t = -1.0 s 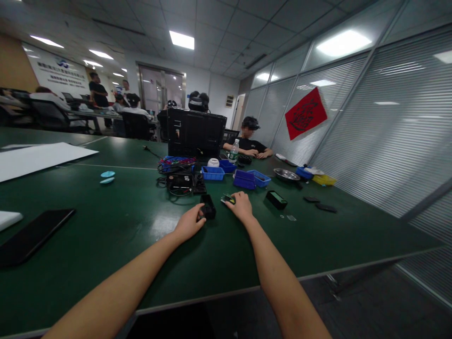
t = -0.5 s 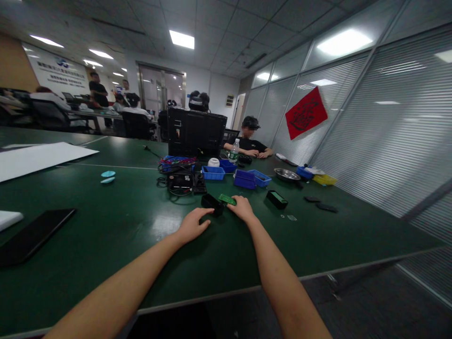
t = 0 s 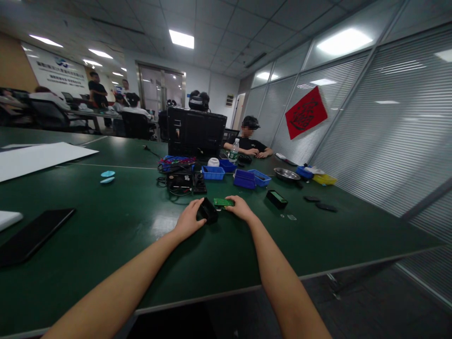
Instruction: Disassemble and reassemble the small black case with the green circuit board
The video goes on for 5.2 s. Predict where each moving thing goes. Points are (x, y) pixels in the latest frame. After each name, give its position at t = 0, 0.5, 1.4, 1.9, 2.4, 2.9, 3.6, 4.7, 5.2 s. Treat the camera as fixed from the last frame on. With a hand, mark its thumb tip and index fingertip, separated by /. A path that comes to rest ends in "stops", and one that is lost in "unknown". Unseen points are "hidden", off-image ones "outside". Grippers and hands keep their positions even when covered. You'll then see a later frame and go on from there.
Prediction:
small black case: (208, 210) (208, 210) (215, 216) (214, 216) (213, 214) (212, 215) (210, 213) (212, 213) (215, 213)
green circuit board: (223, 202) (227, 195) (215, 203) (214, 207) (214, 207) (213, 209) (211, 208) (212, 209) (215, 209)
left hand: (204, 220)/(205, 199) (202, 216)/(201, 211) (206, 221)/(204, 203) (206, 220)/(204, 203) (206, 220)/(203, 202) (205, 219)/(202, 202) (203, 217)/(201, 201) (198, 212)/(198, 205) (207, 218)/(210, 213)
right hand: (227, 208)/(225, 199) (229, 201)/(231, 196) (222, 209)/(220, 201) (221, 212)/(219, 203) (221, 213)/(218, 204) (219, 214)/(216, 202) (215, 217)/(215, 207) (217, 207)/(216, 211) (222, 202)/(220, 206)

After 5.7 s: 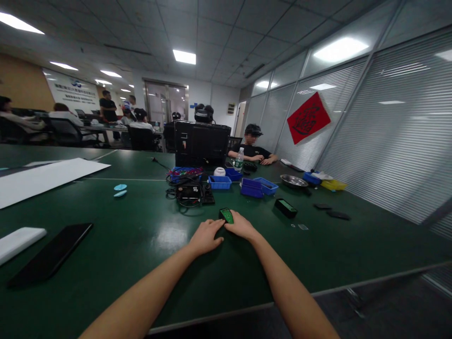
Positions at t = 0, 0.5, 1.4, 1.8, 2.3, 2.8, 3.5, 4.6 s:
small black case: (226, 218) (245, 207) (241, 207) (236, 211) (222, 215) (212, 210) (179, 213) (152, 210)
green circuit board: (227, 216) (246, 205) hidden hidden hidden hidden hidden hidden
left hand: (222, 238)/(226, 219) (219, 231)/(221, 218) (216, 228)/(218, 219) (213, 227)/(215, 218) (209, 220)/(205, 210) (217, 221)/(217, 209) (182, 225)/(184, 214) (156, 217)/(144, 207)
right hand: (225, 222)/(227, 212) (245, 211)/(251, 209) (244, 212)/(248, 206) (240, 205)/(241, 206) (225, 213)/(225, 210) (221, 214)/(220, 216) (228, 212)/(227, 212) (226, 213)/(224, 213)

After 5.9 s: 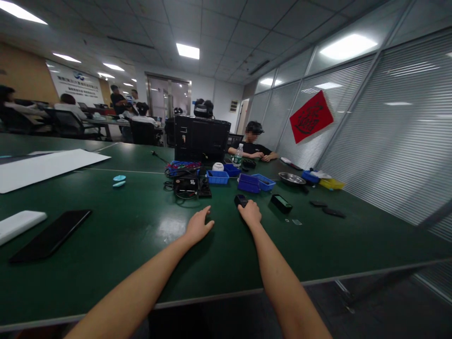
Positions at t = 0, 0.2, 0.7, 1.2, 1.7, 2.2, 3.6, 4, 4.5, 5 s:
small black case: (241, 201) (249, 195) (220, 215) (215, 219) stops
green circuit board: hidden (243, 203) (243, 203) (242, 201) (245, 201) (249, 201) (237, 202) (224, 201) (218, 210) (218, 212)
right hand: (240, 204)/(247, 203) (247, 197)/(255, 196) (225, 206)/(223, 214) (245, 198)/(246, 199) (246, 203)/(250, 203) (247, 204)/(251, 201) (239, 206)/(241, 202) (232, 208)/(229, 198) (224, 217)/(221, 208) (223, 218)/(220, 209)

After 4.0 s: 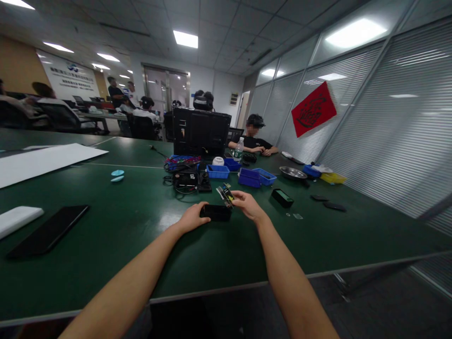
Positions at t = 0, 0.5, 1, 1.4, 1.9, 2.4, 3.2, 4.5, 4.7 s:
small black case: (217, 213) (216, 214) (217, 214) (216, 213) (215, 209) (243, 198) (235, 197) (218, 204) (211, 207)
green circuit board: (225, 196) (219, 205) (218, 207) (217, 207) (215, 206) (243, 193) hidden hidden hidden
left hand: (209, 220)/(209, 204) (209, 220)/(209, 204) (210, 220)/(209, 204) (209, 220)/(209, 203) (205, 214)/(204, 198) (206, 213)/(205, 200) (206, 213)/(206, 201) (211, 211)/(207, 199) (215, 215)/(205, 196)
right hand: (232, 203)/(230, 193) (225, 212)/(222, 202) (224, 213)/(221, 203) (222, 213)/(219, 204) (220, 215)/(218, 204) (246, 195)/(251, 198) (237, 203)/(242, 199) (223, 204)/(223, 191) (217, 208)/(217, 196)

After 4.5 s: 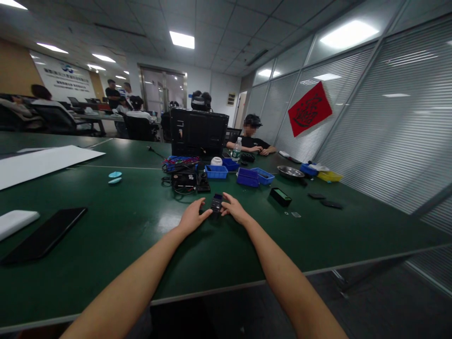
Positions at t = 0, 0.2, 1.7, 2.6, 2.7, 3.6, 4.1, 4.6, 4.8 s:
small black case: (217, 204) (209, 207) (114, 197) (182, 201) (192, 200) (226, 199) (236, 197) (243, 196) (246, 193)
left hand: (210, 211)/(205, 199) (214, 215)/(204, 196) (126, 197)/(108, 197) (185, 204)/(178, 197) (195, 205)/(190, 197) (196, 210)/(199, 198) (204, 211)/(205, 196) stops
right hand: (221, 204)/(222, 191) (216, 208)/(215, 196) (227, 203)/(224, 201) (226, 203)/(224, 201) (226, 204)/(223, 201) (227, 206)/(232, 192) (235, 203)/(242, 192) (242, 202)/(249, 193) (245, 198)/(253, 191)

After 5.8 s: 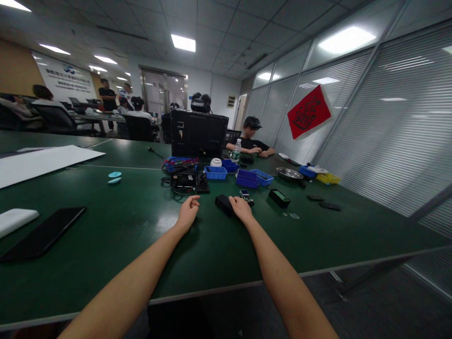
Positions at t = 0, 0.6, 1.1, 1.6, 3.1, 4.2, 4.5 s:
small black case: (225, 205) (222, 205) (223, 206) (223, 206) (214, 209) (210, 210) (211, 211)
green circuit board: (246, 198) (246, 198) (245, 196) (246, 197) (243, 199) (234, 197) (218, 195)
left hand: (196, 209)/(200, 198) (194, 209)/(198, 198) (199, 205)/(203, 203) (197, 205)/(201, 206) (209, 213)/(204, 195) (207, 215)/(205, 202) (206, 217)/(206, 199)
right hand: (230, 196)/(230, 204) (227, 200)/(230, 206) (241, 202)/(250, 196) (245, 198)/(249, 201) (218, 216)/(215, 202) (236, 200)/(239, 197) (225, 202)/(222, 193)

